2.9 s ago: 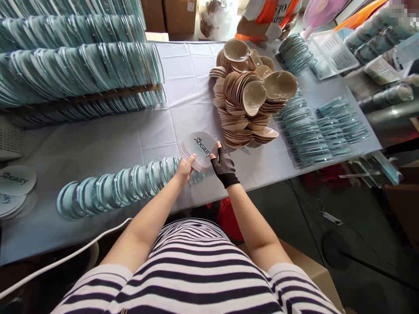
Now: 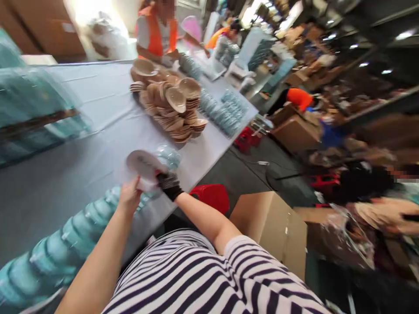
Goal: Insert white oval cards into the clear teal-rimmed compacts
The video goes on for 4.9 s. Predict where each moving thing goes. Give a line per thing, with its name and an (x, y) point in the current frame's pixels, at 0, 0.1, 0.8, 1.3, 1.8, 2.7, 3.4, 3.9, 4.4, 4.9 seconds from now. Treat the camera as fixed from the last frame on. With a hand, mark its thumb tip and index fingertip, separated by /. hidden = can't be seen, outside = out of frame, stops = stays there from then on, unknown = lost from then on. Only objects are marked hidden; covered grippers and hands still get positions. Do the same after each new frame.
stack of white oval cards: (136, 171) (127, 167) (114, 169) (116, 169) (111, 171) (100, 183) (99, 179) (101, 180) (99, 182) (89, 196)
white oval card: (147, 165) (164, 162) (149, 186) (148, 185) hidden hidden hidden hidden hidden hidden
white oval card: hidden hidden hidden hidden hidden (138, 160) (145, 202) (140, 197) hidden hidden
left hand: (138, 175)/(138, 171) (127, 173)/(125, 169) (113, 174)/(110, 168) (113, 175)/(109, 169) (115, 177)/(112, 171) (101, 187)/(99, 185) (96, 185)/(92, 180) (99, 185)/(94, 180) (98, 186)/(93, 182) (100, 194)/(99, 190)
right hand: (160, 172)/(157, 169) (169, 175)/(166, 172) (156, 190)/(160, 189) (155, 188)/(156, 189) (144, 194)/(143, 195) (147, 172)/(148, 168) (151, 207)/(149, 204) (144, 201)/(145, 200) (133, 203)/(135, 208) (116, 186)/(114, 173)

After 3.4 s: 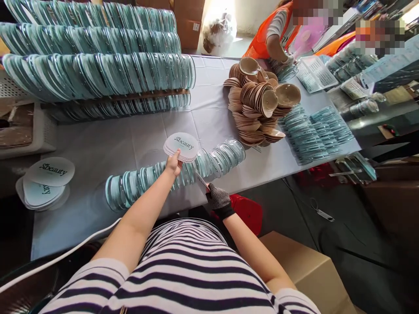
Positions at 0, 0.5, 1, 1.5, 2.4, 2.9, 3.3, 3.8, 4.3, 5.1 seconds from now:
stack of white oval cards: (182, 146) (183, 148) (182, 148) (175, 155) (173, 150) (168, 152) (168, 153) (157, 162) (157, 157) (158, 158)
white oval card: hidden hidden hidden (186, 152) (193, 183) hidden hidden hidden hidden hidden
white oval card: hidden hidden hidden hidden hidden hidden hidden (170, 159) (187, 196) (180, 183)
left hand: (179, 150)/(178, 144) (181, 151)/(178, 145) (181, 151)/(178, 146) (182, 157)/(181, 154) (168, 155)/(168, 150) (169, 158)/(166, 150) (169, 155)/(167, 151) (166, 164)/(165, 162) (154, 159)/(151, 154) (156, 160)/(155, 156)
right hand: (206, 188)/(203, 183) (201, 179)/(200, 179) (194, 176)/(193, 180) (194, 157)/(195, 147) (194, 193)/(195, 190) (187, 179)/(189, 181) (185, 179)/(189, 178) (176, 166)/(177, 155) (194, 202)/(193, 198) (185, 188)/(187, 189)

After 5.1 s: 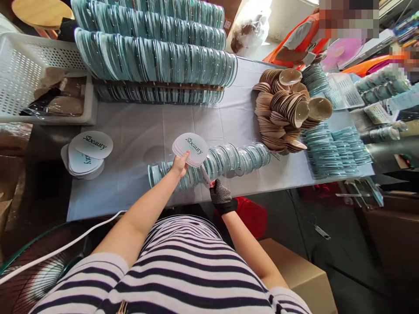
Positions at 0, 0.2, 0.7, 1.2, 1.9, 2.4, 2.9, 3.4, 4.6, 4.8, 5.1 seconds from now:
stack of white oval cards: (191, 149) (190, 149) (191, 149) (178, 150) (174, 150) (176, 152) (175, 151) (172, 159) (165, 157) stops
white oval card: hidden hidden hidden hidden hidden hidden hidden (179, 156) (180, 183) (182, 183) hidden
left hand: (189, 151)/(187, 147) (190, 151)/(188, 146) (191, 152)/(188, 148) (180, 153)/(176, 149) (176, 151)/(172, 147) (177, 152)/(173, 148) (176, 152)/(171, 147) (177, 159)/(174, 154) (162, 156)/(159, 154) stops
right hand: (210, 182)/(211, 183) (205, 177)/(205, 178) (212, 162)/(210, 161) unknown

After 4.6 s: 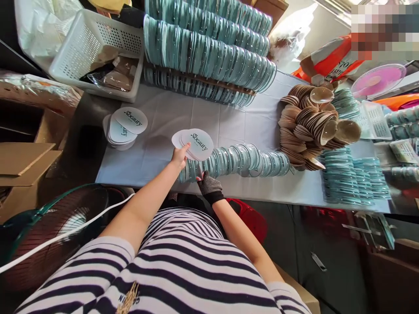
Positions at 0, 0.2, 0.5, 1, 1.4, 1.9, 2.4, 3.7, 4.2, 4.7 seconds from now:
stack of white oval cards: (193, 144) (191, 142) (193, 143) (192, 142) (184, 145) (190, 146) (180, 141) (166, 149) (143, 162) (148, 163)
white oval card: hidden hidden hidden hidden (200, 148) (214, 150) (193, 185) (185, 172) hidden hidden
left hand: (190, 143)/(188, 140) (189, 142)/(186, 139) (189, 143)/(188, 140) (192, 143)/(188, 140) (193, 148)/(189, 144) (197, 148)/(194, 148) (179, 141)/(176, 139) (165, 151)/(163, 149) (154, 161)/(134, 153) (188, 166)/(173, 156)
right hand: (200, 178)/(203, 177) (205, 178)/(205, 179) (201, 175)/(200, 175) (197, 171)/(196, 176) (206, 157)/(210, 148) (227, 159)/(224, 154) (196, 190)/(196, 183) (185, 178)/(188, 185) (192, 176)/(194, 179) (251, 148)/(258, 142)

